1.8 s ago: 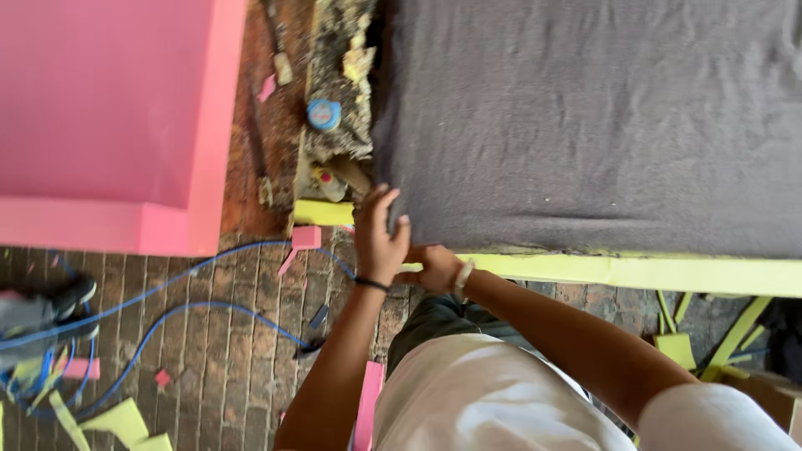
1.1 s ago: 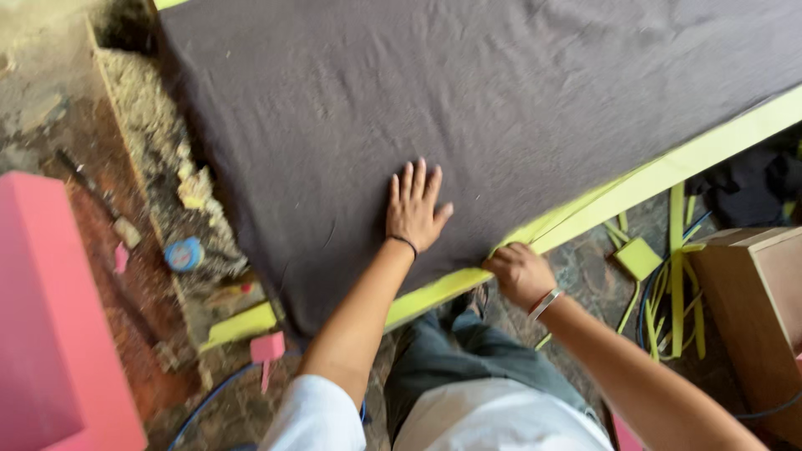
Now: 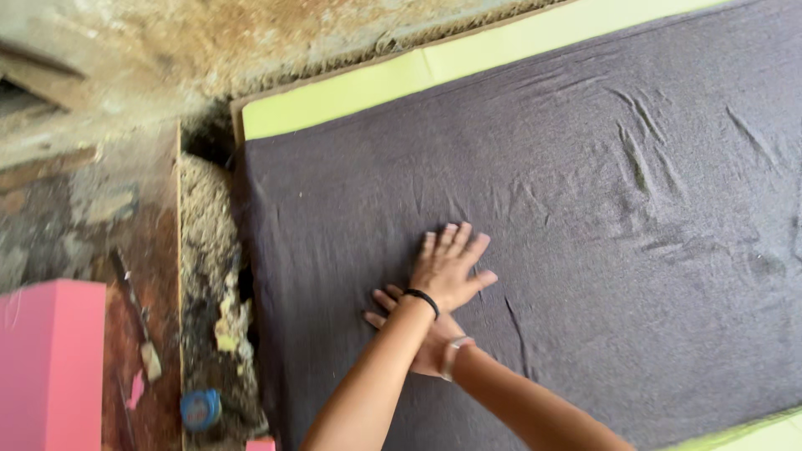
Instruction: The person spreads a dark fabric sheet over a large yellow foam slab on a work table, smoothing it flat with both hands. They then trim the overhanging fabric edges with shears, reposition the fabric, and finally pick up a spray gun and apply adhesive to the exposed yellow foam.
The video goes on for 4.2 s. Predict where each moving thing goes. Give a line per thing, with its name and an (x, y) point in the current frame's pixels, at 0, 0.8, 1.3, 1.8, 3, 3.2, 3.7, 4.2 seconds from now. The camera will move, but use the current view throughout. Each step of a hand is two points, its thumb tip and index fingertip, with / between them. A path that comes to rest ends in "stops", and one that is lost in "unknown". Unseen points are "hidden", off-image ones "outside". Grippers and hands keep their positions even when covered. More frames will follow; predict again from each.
dark grey fabric sheet: (551, 238) (602, 194) (540, 180) (441, 193) (426, 276) (444, 303) (576, 341) (624, 304)
left hand: (487, 269)/(476, 228) (540, 186)/(505, 149) (536, 135)/(505, 105) (297, 147)/(261, 129) (328, 318)/(302, 293) (360, 380)/(334, 351) outside/(358, 450) (579, 409)/(561, 357)
right hand: (383, 351)/(368, 306) (549, 139)/(554, 101) (485, 88)/(484, 56) (410, 121)/(411, 82) (335, 332)/(326, 290) (357, 377)/(345, 334) outside/(498, 400) (690, 364)/(736, 333)

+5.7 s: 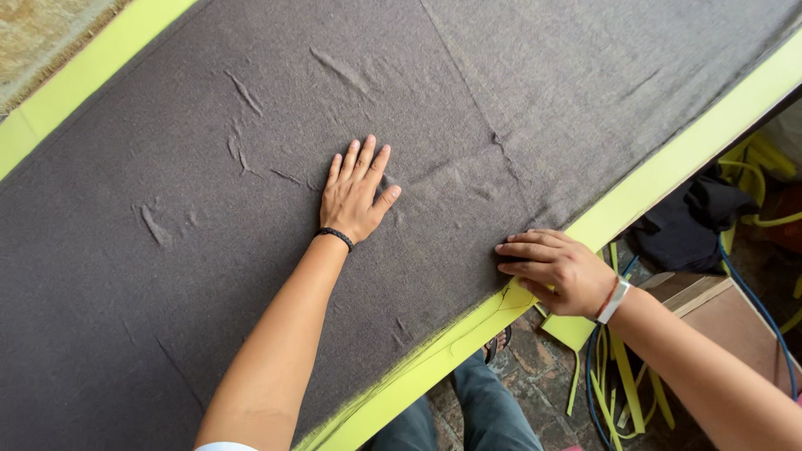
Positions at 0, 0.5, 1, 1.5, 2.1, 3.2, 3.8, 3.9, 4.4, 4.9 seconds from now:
dark grey fabric sheet: (363, 188) (364, 183) (411, 121) (500, 34) outside outside outside outside outside outside
left hand: (399, 187)/(385, 145) (402, 188)/(385, 144) (548, 224)/(541, 170) (605, 129)/(595, 74) (765, 100)/(770, 37) outside outside outside outside outside
right hand: (524, 284)/(507, 269) (523, 274)/(511, 266) (638, 180)/(626, 157) (660, 162)/(647, 139) (712, 41)/(710, 3) outside outside outside outside outside

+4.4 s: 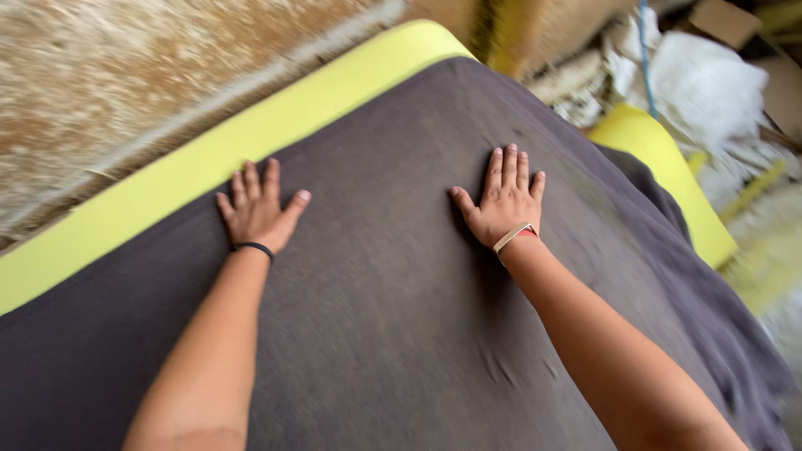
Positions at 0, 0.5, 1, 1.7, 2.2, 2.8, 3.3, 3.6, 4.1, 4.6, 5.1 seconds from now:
dark grey fabric sheet: (376, 288) (391, 365) outside outside outside outside outside outside outside outside outside
left hand: (305, 194)/(269, 159) (366, 298)/(330, 259) outside outside outside outside outside outside outside outside outside
right hand: (455, 189)/(502, 149) (549, 343)/(593, 297) outside outside outside outside outside outside outside outside outside

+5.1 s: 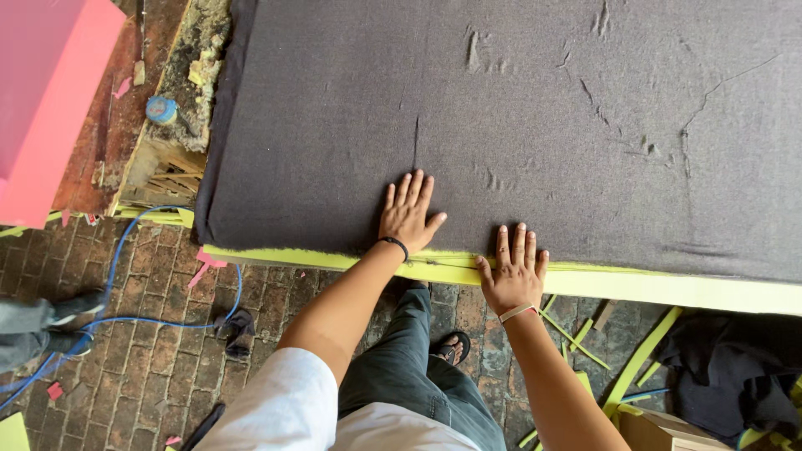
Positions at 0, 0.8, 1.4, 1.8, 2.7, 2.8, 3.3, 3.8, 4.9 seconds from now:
dark grey fabric sheet: (539, 132) (504, 110) (485, 109) (492, 122) (717, 140) (724, 133) outside outside (665, 81)
left hand: (446, 215)/(431, 175) (475, 67)/(455, 31) (529, 102)/(509, 60) (543, 152)/(527, 106) (749, 256)/(752, 201) (759, 242)/(762, 188) outside outside (610, 196)/(570, 172)
right hand: (479, 257)/(505, 226) (489, 99)/(521, 73) (519, 37)/(539, 13) (510, 66)/(522, 36) outside outside outside outside (638, 179)/(636, 139)

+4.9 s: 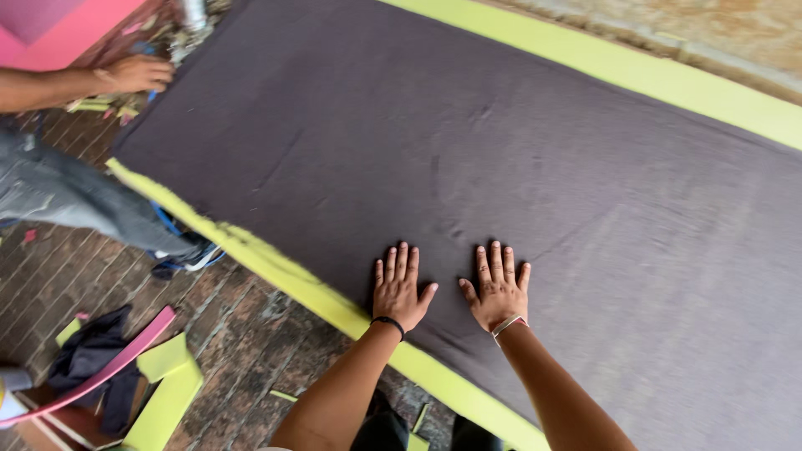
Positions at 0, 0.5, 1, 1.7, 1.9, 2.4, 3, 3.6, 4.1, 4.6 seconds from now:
dark grey fabric sheet: (489, 200) (296, 162) (242, 83) (205, 7) outside outside outside outside stops
large brass-handled shears: hidden hidden hidden hidden hidden hidden outside outside outside (185, 37)
left hand: (434, 282)/(412, 245) (342, 249)/(326, 219) (295, 182)/(282, 158) (279, 87)/(273, 63) (288, 67)/(286, 41) (300, 57)/(303, 32) (302, 28)/(309, 40) outside outside (183, 34)/(186, 40)
right hand: (462, 279)/(482, 245) (346, 254)/(364, 221) (295, 180)/(313, 150) (275, 93)/(294, 70) (286, 73)/(309, 54) (302, 64)/(325, 48) (301, 55)/(322, 31) (288, 29)/(313, 11) (285, 26)/(309, 8) (267, 77)/(286, 52)

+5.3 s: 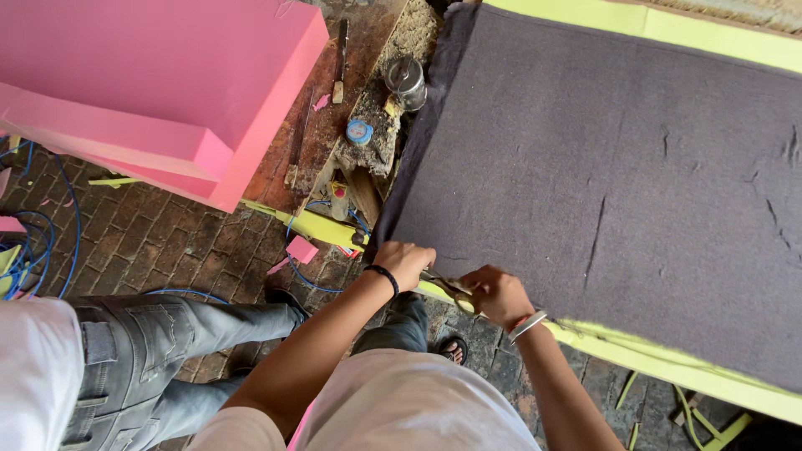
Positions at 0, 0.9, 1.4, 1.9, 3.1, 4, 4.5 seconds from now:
dark grey fabric sheet: (614, 188) (568, 183) (562, 232) (554, 242) (562, 213) (565, 178) (563, 182)
large brass-handled shears: (430, 278) (421, 289) (412, 335) (394, 328) (410, 259) (424, 186) (442, 141)
left hand: (416, 275)/(428, 266) (382, 278)/(393, 254) (396, 255)/(396, 256) (391, 257)/(391, 260) (374, 254)/(379, 254) (353, 248)/(356, 248) (346, 249)/(345, 241)
right hand: (475, 294)/(463, 279) (409, 310)/(402, 332) (392, 360)/(393, 376) (375, 345)/(373, 361) (393, 266)/(387, 286) (413, 190)/(412, 212) (428, 149)/(424, 171)

